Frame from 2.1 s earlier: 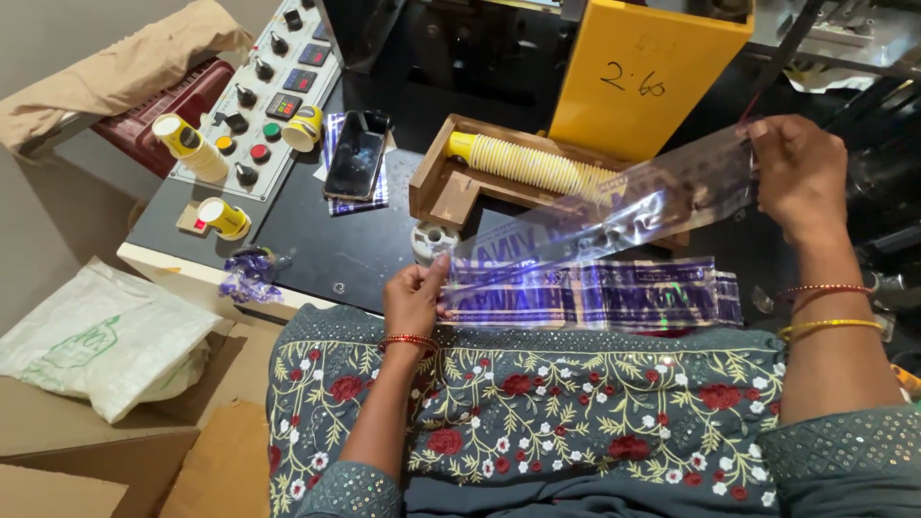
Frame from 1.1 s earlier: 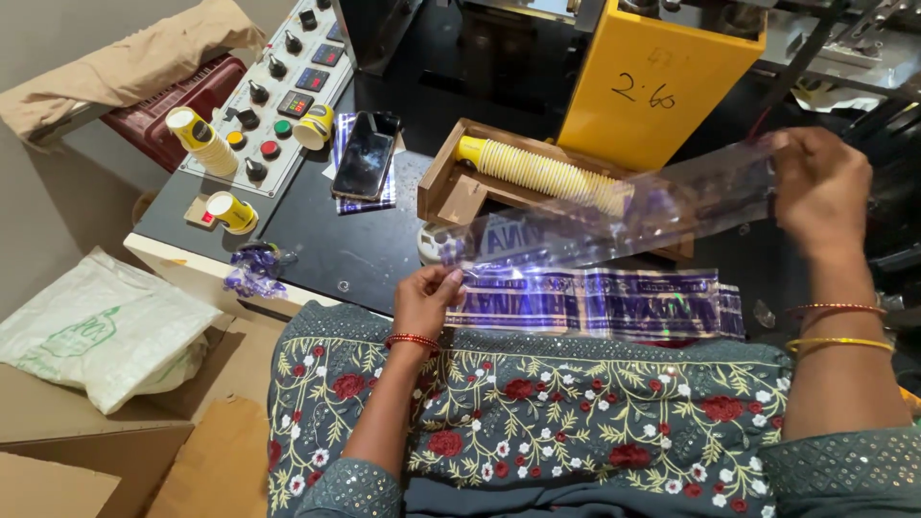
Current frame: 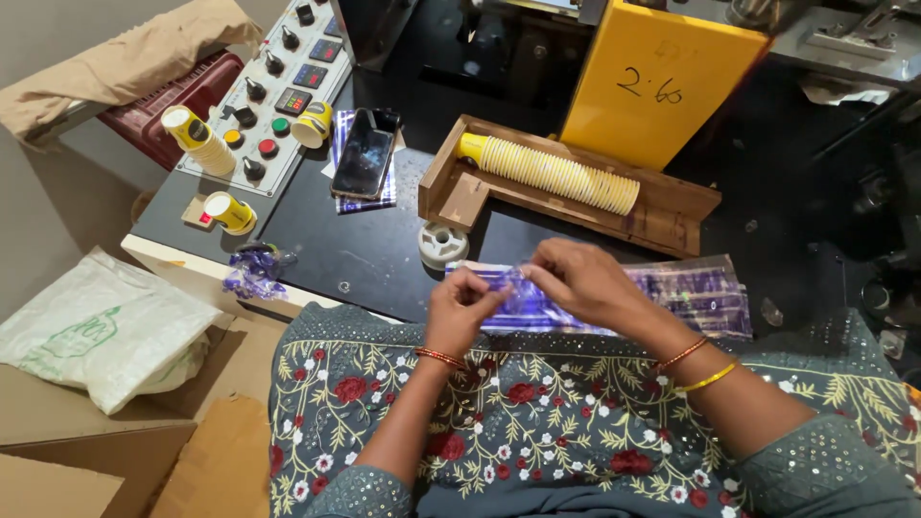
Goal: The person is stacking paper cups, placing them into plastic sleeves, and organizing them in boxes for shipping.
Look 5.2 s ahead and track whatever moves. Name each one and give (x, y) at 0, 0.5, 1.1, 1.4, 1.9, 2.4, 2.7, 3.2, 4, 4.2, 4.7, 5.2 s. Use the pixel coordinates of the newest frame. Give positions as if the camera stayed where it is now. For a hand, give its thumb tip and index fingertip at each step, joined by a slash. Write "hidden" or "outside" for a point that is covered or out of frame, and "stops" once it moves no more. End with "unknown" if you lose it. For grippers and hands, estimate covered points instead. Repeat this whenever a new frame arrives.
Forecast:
clear plastic sleeve with purple print: (612, 292) (615, 295) (615, 296) (614, 300) (614, 293) (623, 295) (623, 297) (617, 300) (605, 299) (608, 300) (589, 300) (601, 291)
left hand: (507, 291)/(488, 297) (506, 287)/(506, 261) (512, 290)/(505, 292) (504, 283)/(495, 291) (475, 260)/(477, 270) (488, 265)/(493, 262) (495, 270)/(498, 265) (487, 265)/(484, 280) (498, 283)/(501, 274) (496, 286)/(498, 278) (477, 270)/(471, 284) (492, 275)/(484, 285)
right hand: (522, 278)/(541, 279) (528, 284)/(543, 283) (525, 300)/(555, 307) (521, 317)/(551, 321) (515, 292)/(545, 292) (527, 277)/(540, 283) (520, 275)/(541, 281) (511, 280)/(539, 305) (503, 301)/(527, 315) (502, 310)/(524, 320) (611, 215)/(618, 208) (660, 202)/(661, 202)

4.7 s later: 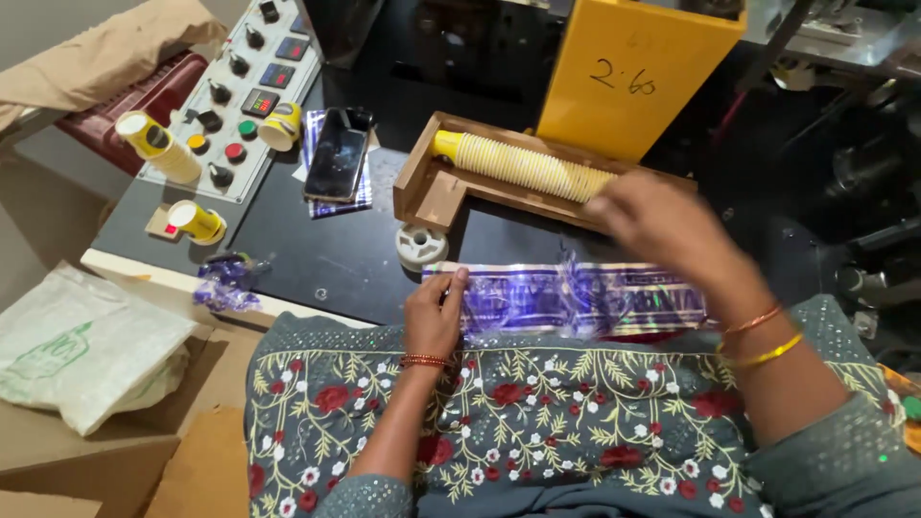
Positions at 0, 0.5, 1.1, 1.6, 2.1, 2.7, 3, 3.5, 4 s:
clear plastic sleeve with purple print: (576, 295) (587, 285) (586, 284) (577, 291) (589, 287) stops
short stack of yellow paper cups: hidden hidden outside hidden hidden (717, 198) (678, 202) (649, 204) (649, 198)
left hand: (461, 270)/(456, 284) (477, 275)/(469, 284) (480, 284)/(473, 284) (477, 286)/(473, 286) (481, 282)/(475, 285) (486, 286)/(478, 294) stops
right hand: (594, 209)/(601, 201) (642, 192)/(643, 192) outside unknown

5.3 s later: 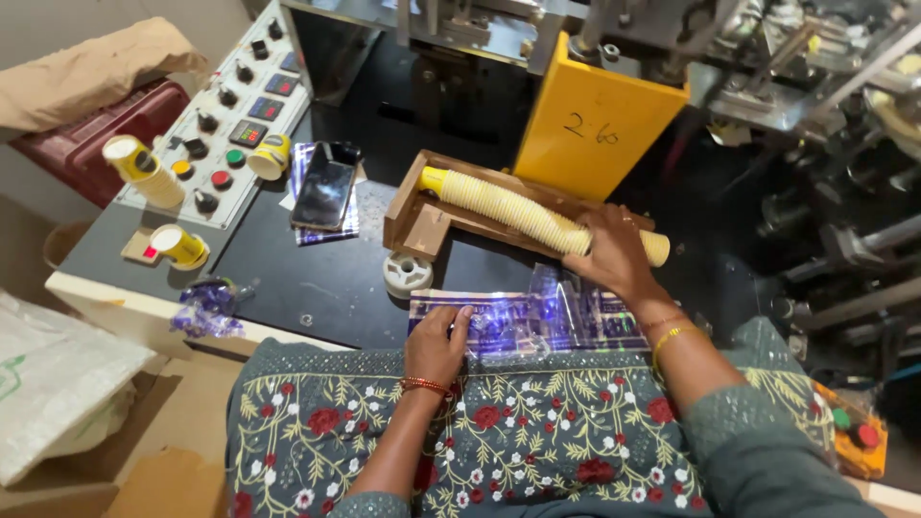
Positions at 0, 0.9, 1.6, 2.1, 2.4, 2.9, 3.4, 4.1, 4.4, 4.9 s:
clear plastic sleeve with purple print: (550, 314) (491, 319) (539, 334) (506, 372) (503, 370) (433, 321) (425, 326) (325, 360) (364, 378) (357, 506)
long stack of yellow paper cups: (507, 210) (506, 248) (545, 415) (521, 414) (520, 406) (538, 321) (463, 302) (361, 323) (384, 340) (383, 446)
short stack of yellow paper cups: (645, 246) (611, 271) stops
left hand: (467, 308)/(460, 315) (458, 295)/(455, 300) (490, 308)/(481, 296) outside/(536, 505) (589, 508)/(562, 501) (540, 300)/(537, 312) (412, 264)/(425, 276) (468, 298)/(469, 296) (533, 348)/(528, 331) outside/(633, 493)
right hand: (568, 255)/(580, 214) (466, 199)/(427, 210) (531, 413)/(510, 343) (561, 459)/(544, 445) (599, 512)/(580, 479) (621, 370)/(610, 301) (592, 428)/(566, 338) (507, 459)/(490, 347) (507, 506)/(451, 317) (601, 513)/(528, 462)

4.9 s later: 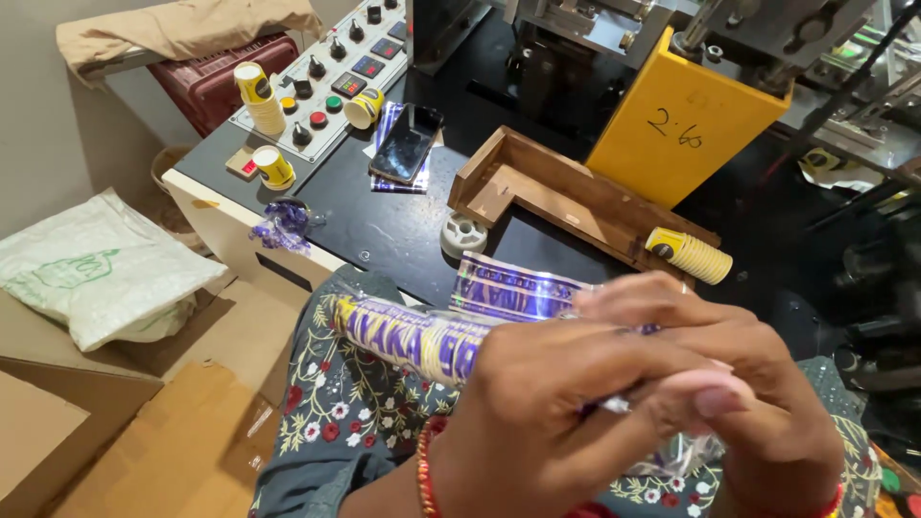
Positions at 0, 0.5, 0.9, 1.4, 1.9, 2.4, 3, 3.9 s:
clear plastic sleeve with purple print: (453, 350) (650, 333) (603, 303) (569, 283) (586, 299) (550, 287) (587, 295) (570, 308)
long stack of yellow paper cups: (453, 350) (639, 344) (583, 335) (562, 292) (583, 305) (550, 291) (578, 302) (567, 317)
left hand: (697, 396)/(716, 369) (680, 421)/(638, 226) (625, 298)/(611, 227) (618, 285)/(609, 247) (551, 294)/(563, 253) (524, 225)/(548, 198) (614, 304)/(614, 275) (585, 276)/(579, 249)
right hand: (672, 401)/(601, 364) (787, 284)/(788, 235) (694, 301)/(792, 203) (683, 281)/(745, 196) (713, 234)/(718, 192) (632, 244)/(624, 230) (626, 263)/(619, 248) (599, 286)/(616, 226)

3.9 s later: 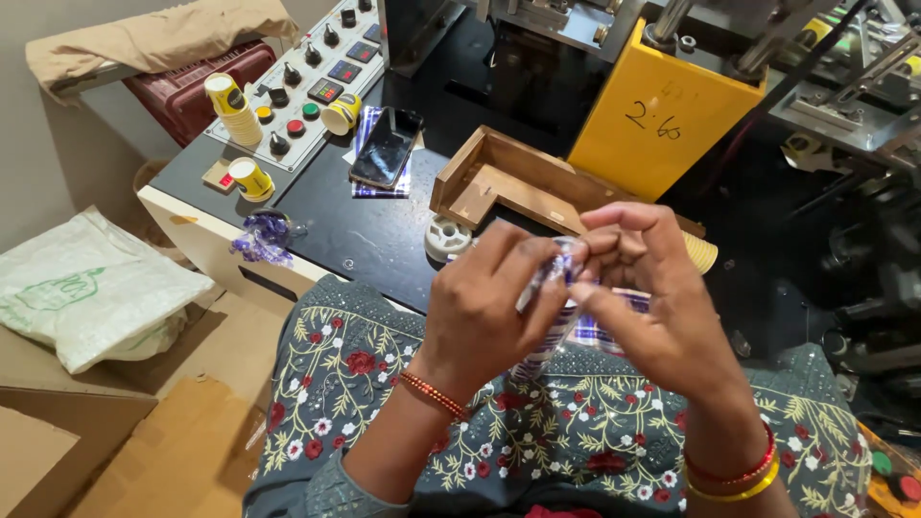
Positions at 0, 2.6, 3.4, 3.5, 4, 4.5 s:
short stack of yellow paper cups: (696, 252) hidden (681, 261) (680, 260) (513, 180) (513, 180)
left hand: (564, 276)/(556, 249) (343, 250)/(293, 201) (448, 279)/(451, 214) (449, 279)/(451, 214) (439, 256)/(454, 205) (466, 279)/(442, 285)

